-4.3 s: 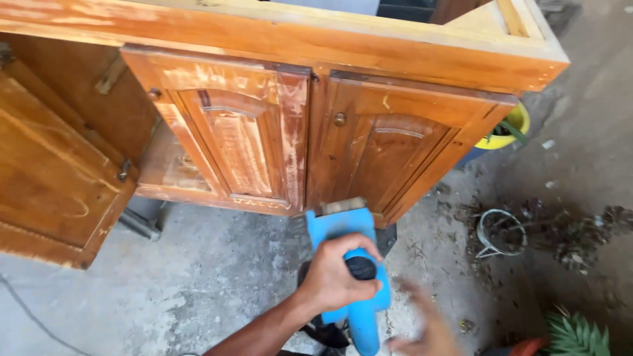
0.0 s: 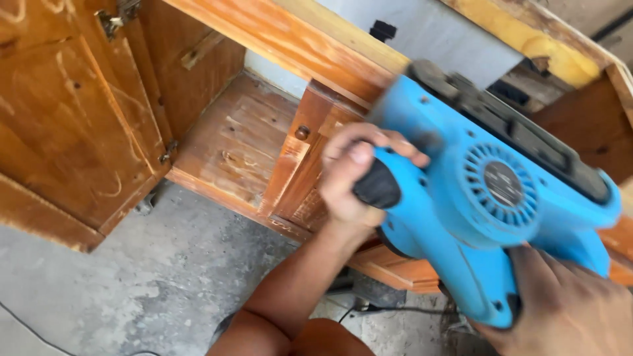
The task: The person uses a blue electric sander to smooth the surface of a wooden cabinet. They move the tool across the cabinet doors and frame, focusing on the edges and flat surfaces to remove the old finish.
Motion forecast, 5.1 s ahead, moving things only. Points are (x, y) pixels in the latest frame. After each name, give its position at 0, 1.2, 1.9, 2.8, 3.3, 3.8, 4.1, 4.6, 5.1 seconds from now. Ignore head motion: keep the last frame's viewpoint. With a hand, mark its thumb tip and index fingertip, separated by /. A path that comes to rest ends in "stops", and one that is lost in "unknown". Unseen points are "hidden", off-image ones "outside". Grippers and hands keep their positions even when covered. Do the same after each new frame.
blue electric belt sander: (485, 193) (595, 294) outside (400, 145) (373, 139) (544, 245) outside (627, 345) (555, 326)
left hand: (369, 154)/(388, 147) (513, 259)/(525, 249) outside (301, 98)/(318, 89) (260, 96)/(277, 92) (477, 213)/(491, 209) outside outside outside

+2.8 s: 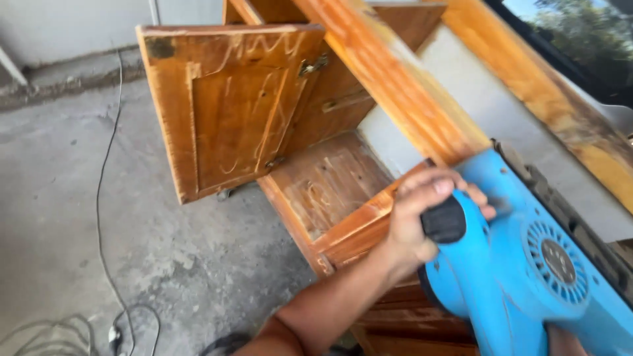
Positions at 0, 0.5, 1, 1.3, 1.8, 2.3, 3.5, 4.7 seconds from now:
blue electric belt sander: (524, 265) (497, 247) outside outside outside outside outside outside
left hand: (451, 189)/(466, 188) (422, 173)/(436, 176) outside outside outside outside outside outside

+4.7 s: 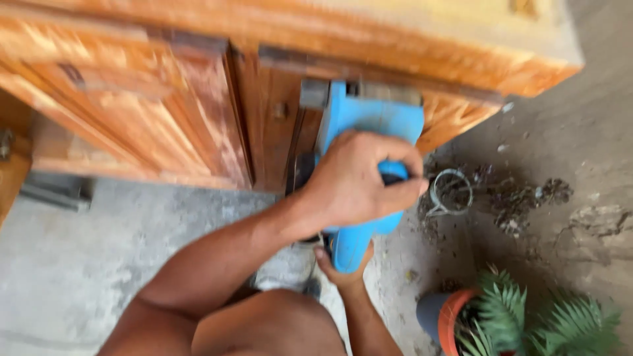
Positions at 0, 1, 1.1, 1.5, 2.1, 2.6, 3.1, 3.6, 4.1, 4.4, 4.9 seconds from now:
blue electric belt sander: (364, 178) (394, 189) (411, 187) (438, 203) (425, 201) (410, 206) (401, 214) (390, 217) (382, 218) (381, 219) (372, 222)
left hand: (418, 182)/(426, 177) (463, 191)/(471, 195) (483, 189)/(491, 194) (507, 200)/(515, 200) (479, 195)/(488, 194) (461, 202)/(470, 201) (442, 203)/(450, 201) (427, 202)/(433, 202) (413, 203)/(418, 203) (412, 205)/(415, 205) (404, 209)/(404, 207)
right hand: (319, 254)/(335, 237) (340, 257)/(348, 246) (356, 255)/(362, 245) (385, 265)/(389, 253) (379, 267)/(388, 254) (372, 271)/(380, 258) (366, 275)/(374, 263) (361, 275)/(370, 267) (356, 275)/(365, 269) (355, 271)/(364, 267) (351, 272)/(362, 261)

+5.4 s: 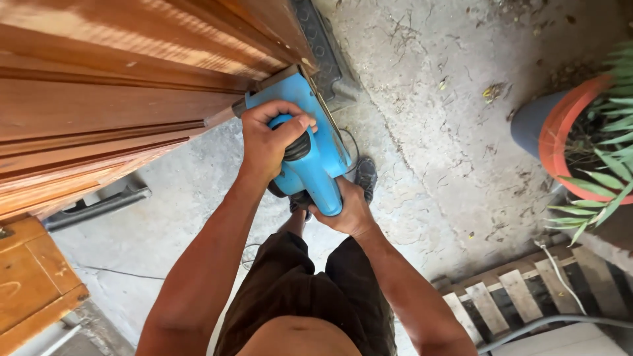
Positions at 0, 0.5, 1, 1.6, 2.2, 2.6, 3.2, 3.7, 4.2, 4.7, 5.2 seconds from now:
blue electric belt sander: (302, 143) (315, 134) (320, 131) (310, 153) (287, 151) (292, 147) (283, 155) (263, 162) (247, 169) (236, 176) (231, 180)
left hand: (312, 115)/(312, 110) (323, 112)/(319, 106) (326, 107)/(323, 104) (311, 126)/(309, 125) (295, 131)/(291, 127) (293, 122)/(290, 121) (277, 129)/(274, 129) (258, 139)/(255, 137) (241, 144)/(240, 145) (225, 151)/(224, 151) (219, 154)/(216, 155)
right hand: (314, 207)/(325, 179) (318, 194)/(330, 170) (324, 185)/(333, 164) (308, 203)/(324, 187) (289, 205)/(307, 190) (294, 203)/(309, 186) (284, 206)/(299, 189) (264, 215)/(281, 196) (250, 218)/(266, 203) (238, 225)/(257, 208) (233, 228)/(251, 211)

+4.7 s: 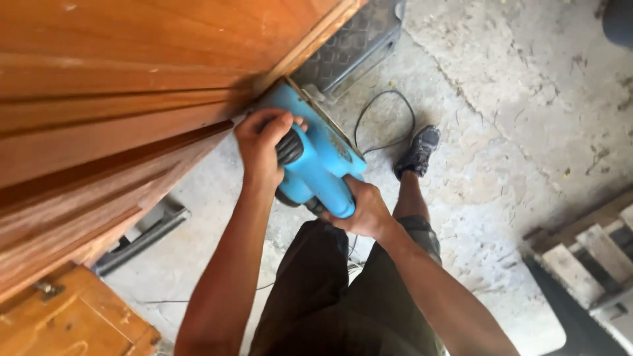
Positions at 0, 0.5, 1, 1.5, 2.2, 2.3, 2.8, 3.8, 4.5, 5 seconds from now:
blue electric belt sander: (310, 148) (300, 157) (281, 176) (240, 217) outside outside outside hidden hidden hidden
left hand: (294, 112)/(290, 113) (281, 121)/(277, 125) (260, 143)/(259, 145) (203, 205)/(200, 197) unknown
right hand: (324, 214)/(338, 187) (315, 219)/(330, 193) (306, 240)/(321, 211) (304, 281)/(322, 244) outside/(279, 333) outside/(267, 348) outside outside outside outside

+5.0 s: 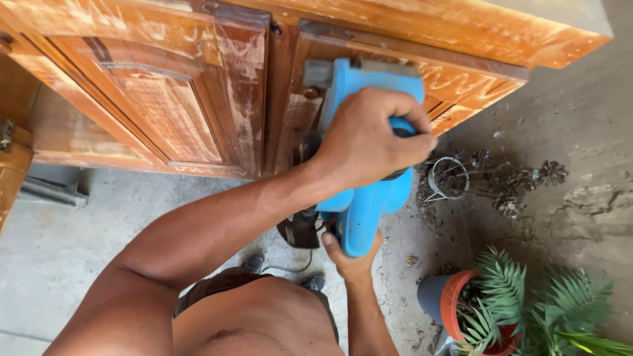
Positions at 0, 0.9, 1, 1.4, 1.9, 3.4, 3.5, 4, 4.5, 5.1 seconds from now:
blue electric belt sander: (368, 156) (409, 163) (416, 164) (448, 153) (464, 155) (371, 161) (370, 162) (354, 177) (335, 189) (329, 200)
left hand: (436, 137)/(432, 140) (475, 153)/(481, 148) (480, 154)/(488, 151) (523, 147)/(532, 145) (543, 149)/(539, 149) (421, 159)/(429, 159) (418, 161)/(425, 160) (391, 174)/(397, 172) (366, 183)/(370, 181) (352, 188)/(352, 186)
right hand: (327, 230)/(337, 229) (361, 236)/(369, 223) (368, 234)/(375, 222) (388, 231)/(396, 220) (406, 227)/(408, 219) (332, 229)/(345, 211) (329, 230)/(342, 212) (324, 234)/(335, 218) (314, 240)/(323, 228) (312, 242)/(320, 235)

